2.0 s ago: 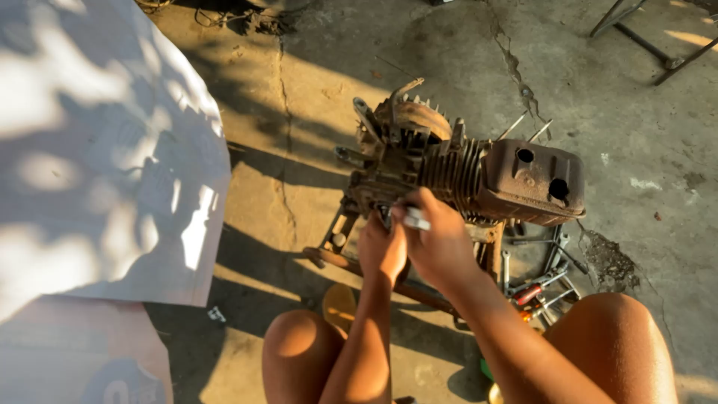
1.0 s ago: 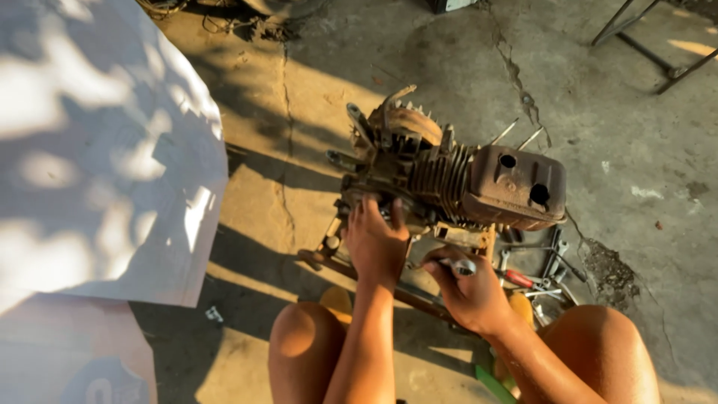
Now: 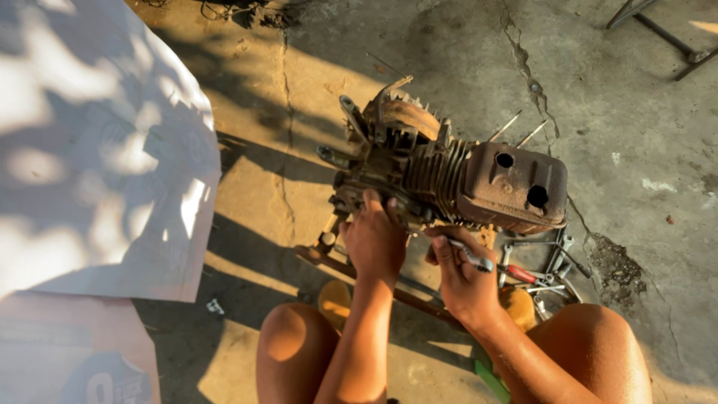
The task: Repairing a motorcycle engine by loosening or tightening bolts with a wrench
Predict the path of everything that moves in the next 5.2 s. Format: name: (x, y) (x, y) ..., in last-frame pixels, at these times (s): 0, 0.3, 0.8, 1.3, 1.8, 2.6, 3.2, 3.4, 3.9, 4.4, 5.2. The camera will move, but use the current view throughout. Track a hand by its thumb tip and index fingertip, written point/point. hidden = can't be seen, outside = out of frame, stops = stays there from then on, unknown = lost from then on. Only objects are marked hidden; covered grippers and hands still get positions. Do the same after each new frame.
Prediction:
left hand: (391, 202)/(375, 204) (391, 200)/(375, 199) (388, 199)/(376, 202) (383, 214)/(380, 220) (393, 205)/(388, 215) (392, 218)/(389, 220) (411, 208)/(389, 205) (402, 206)/(389, 202) (375, 195)/(376, 223) (392, 216)/(377, 211) (390, 211)/(381, 227)
right hand: (439, 235)/(424, 235) (442, 238)/(427, 236) (447, 236)/(432, 234) (452, 235)/(436, 232) (452, 232)/(435, 225) (359, 202)/(356, 196) (452, 242)/(427, 239) (468, 254)/(445, 245) (456, 250)/(441, 240) (448, 250)/(439, 240) (442, 256)/(430, 246)

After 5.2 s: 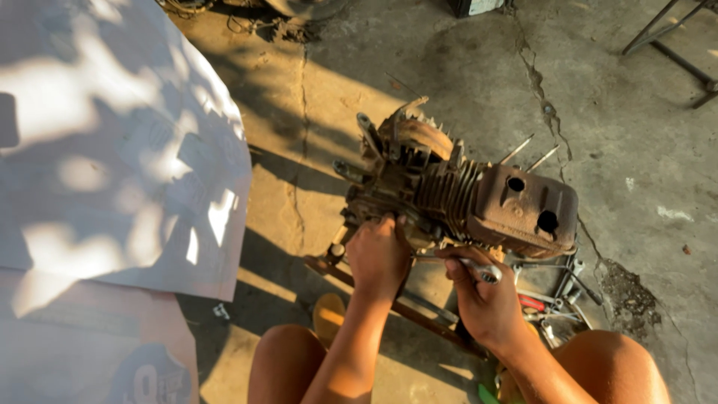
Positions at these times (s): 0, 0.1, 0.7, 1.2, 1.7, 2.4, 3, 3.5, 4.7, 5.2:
silver offset ring wrench: (455, 260) (456, 258) (450, 253) (458, 249) (442, 247) (447, 247) (450, 251) (439, 252) (451, 252) (440, 254)
left hand: (400, 220)/(390, 236) (399, 222)/(390, 244) (397, 235)/(397, 234) (391, 250)/(395, 247) (401, 244)/(395, 239) (398, 224)/(397, 223) (403, 230)/(390, 226) stops
right hand: (450, 265)/(439, 255) (449, 265)/(439, 254) (452, 262)/(442, 245) (462, 254)/(455, 244) (422, 243)/(416, 236) (449, 244)/(438, 243) (449, 244)/(437, 244) (440, 248)/(428, 245) (438, 238)/(430, 246) (437, 247)/(424, 242)

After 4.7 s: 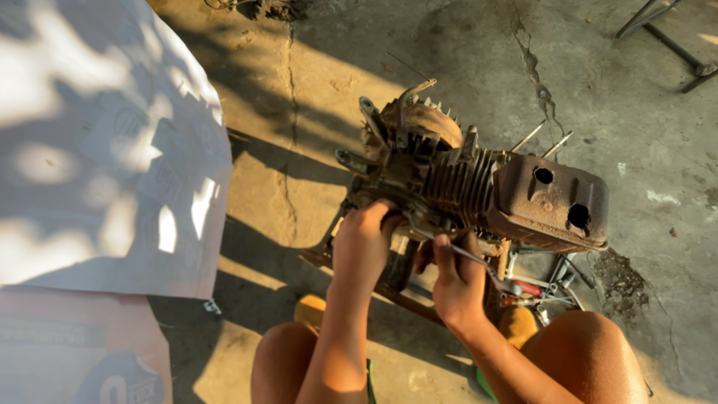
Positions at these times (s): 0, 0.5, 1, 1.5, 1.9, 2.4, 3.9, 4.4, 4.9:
silver offset ring wrench: (457, 249) (442, 249) (455, 241) (440, 246) (447, 240) (454, 256) (432, 244) (451, 239) (441, 241)
right hand: (443, 234)/(434, 243) (438, 242)/(425, 236) (433, 232)/(431, 241) (434, 239)/(423, 235) (441, 233)/(430, 233) (438, 246)/(429, 240) (431, 240)/(423, 240) (438, 235)/(422, 235) (437, 238)/(419, 233)

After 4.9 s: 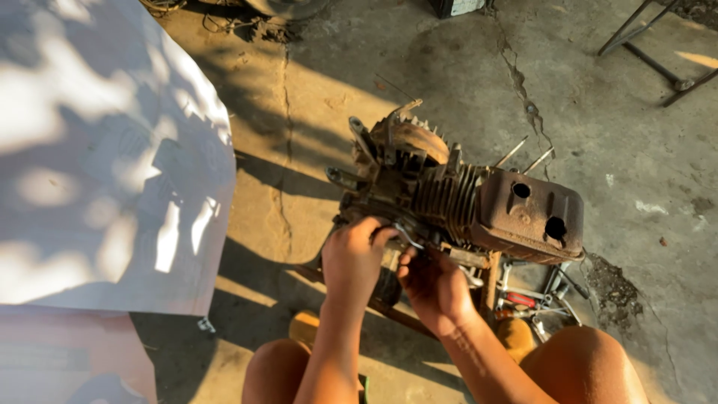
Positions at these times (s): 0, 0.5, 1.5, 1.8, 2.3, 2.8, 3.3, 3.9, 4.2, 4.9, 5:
silver offset ring wrench: (436, 255) (427, 260) (431, 256) (446, 256) (447, 254) (449, 254) (447, 253) (446, 257) (447, 258) (449, 258) (448, 265)
right hand: (433, 251)/(415, 247) (425, 255)/(405, 249) (429, 252)/(410, 247) (432, 248)/(418, 245) (431, 250)/(417, 247) (441, 249)/(422, 246) (439, 250)/(421, 244) (419, 249)/(410, 247) (434, 249)/(414, 247) (425, 245)/(411, 249) (424, 251)/(411, 249)

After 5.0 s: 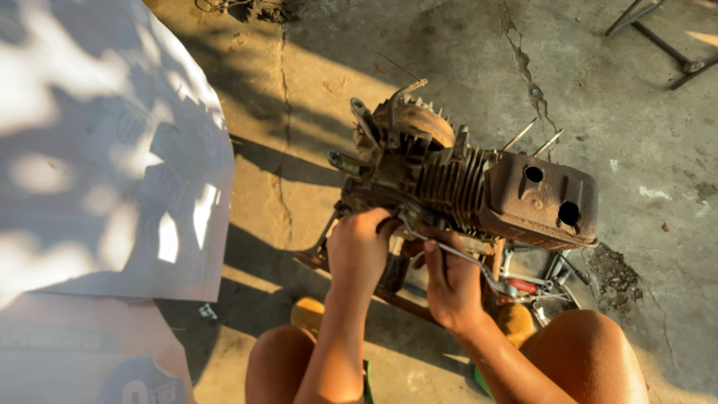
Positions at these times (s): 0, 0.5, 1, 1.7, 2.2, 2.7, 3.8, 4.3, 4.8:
silver offset ring wrench: (453, 250) (438, 243) (450, 237) (438, 242) (456, 257) (476, 253) (475, 254) (469, 255) (467, 253)
right hand: (428, 237)/(415, 234) (435, 242)/(421, 236) (435, 231)/(422, 228) (433, 237)/(419, 230) (422, 248)/(415, 245) (437, 247)/(426, 248) stops

